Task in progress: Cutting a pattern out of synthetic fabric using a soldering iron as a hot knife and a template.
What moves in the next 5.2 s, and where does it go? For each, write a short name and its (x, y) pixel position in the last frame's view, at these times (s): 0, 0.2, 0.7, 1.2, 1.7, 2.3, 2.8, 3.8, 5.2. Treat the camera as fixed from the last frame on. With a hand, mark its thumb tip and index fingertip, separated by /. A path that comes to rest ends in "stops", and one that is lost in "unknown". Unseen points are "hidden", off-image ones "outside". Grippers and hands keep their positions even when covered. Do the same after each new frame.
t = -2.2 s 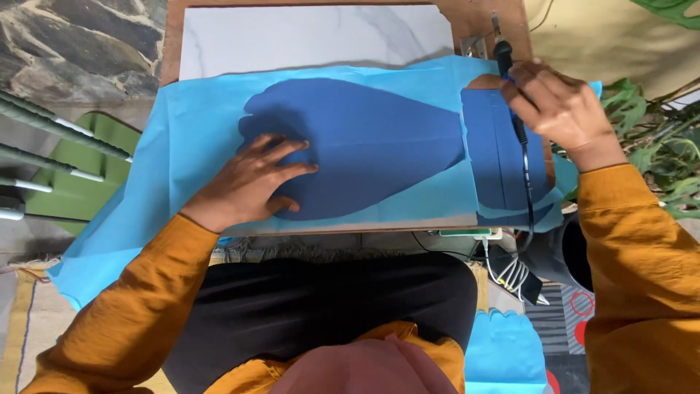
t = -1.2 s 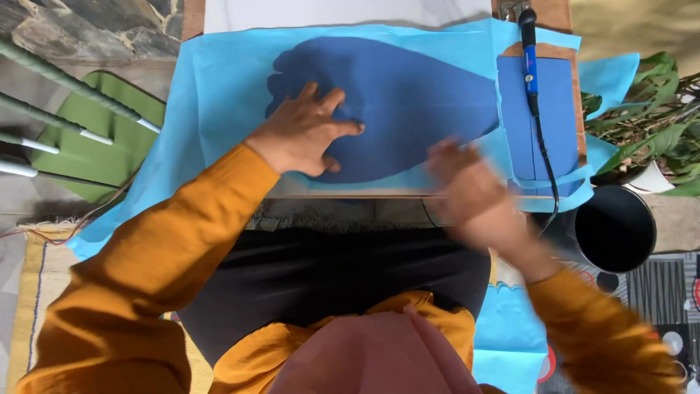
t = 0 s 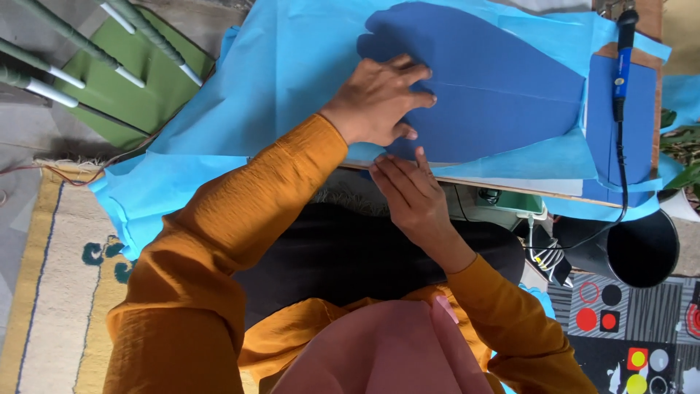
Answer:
large light blue fabric sheet: (306, 74) (305, 76) (305, 79) (302, 70) (294, 93) (294, 97) (291, 95) (292, 60) (296, 44)
left hand: (413, 132)/(429, 104) (415, 137)/(431, 103) (407, 135)/(429, 100) (346, 98)/(386, 61) (357, 128)/(335, 67) (350, 127)/(341, 66) (348, 125)/(334, 63) (368, 60)/(381, 9) (405, 108)/(468, 65)
right hand: (379, 175)/(372, 168) (376, 175)/(372, 160) (375, 173)/(370, 169) (369, 104)/(386, 48) (363, 109)/(369, 71) (359, 111)/(367, 66) (360, 112)/(368, 66) (362, 119)/(380, 56) (489, 18)/(502, 16)

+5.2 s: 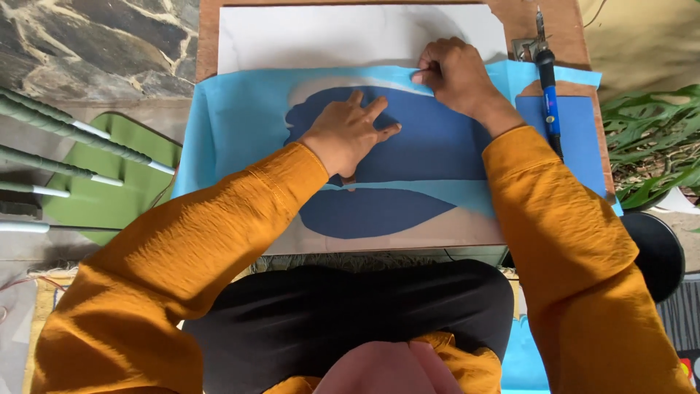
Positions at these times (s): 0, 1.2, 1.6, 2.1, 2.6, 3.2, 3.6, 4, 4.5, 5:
large light blue fabric sheet: (246, 129) (259, 130) (258, 123) (265, 123) (273, 122) (274, 121) (289, 125) (280, 140) (245, 177) (227, 206)
left hand: (348, 179)/(399, 128) (370, 166)/(446, 147) (431, 151)/(476, 141) (415, 150)/(477, 151) (432, 151)/(495, 153) (426, 155)/(494, 154) (436, 147)/(496, 155) (417, 157)/(480, 159) (353, 210)/(348, 192) (318, 259)/(333, 250)
right hand: (415, 77)/(426, 74) (520, 125)/(504, 110) (507, 131)/(497, 106) (506, 139)/(502, 103) (519, 149)/(517, 112) (517, 148)/(529, 122) (536, 143)/(538, 116) (526, 223)/(528, 195) (433, 212)/(425, 190) (387, 238)/(384, 194)

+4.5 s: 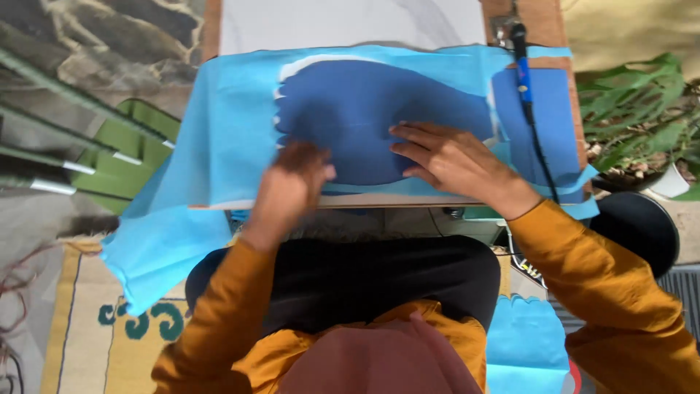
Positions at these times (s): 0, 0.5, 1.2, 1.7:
dark blue scalloped petal template: (377, 118) (377, 118) (366, 86) (349, 156)
large light blue fabric sheet: (235, 137) (218, 159) (215, 154) (203, 154)
left hand: (332, 171)/(329, 155) (299, 213)/(312, 205) (280, 180)/(282, 164) (269, 172)/(249, 190)
right hand: (403, 172)/(395, 151) (362, 196)/(359, 155) (415, 114)/(405, 114) (369, 257)/(366, 215)

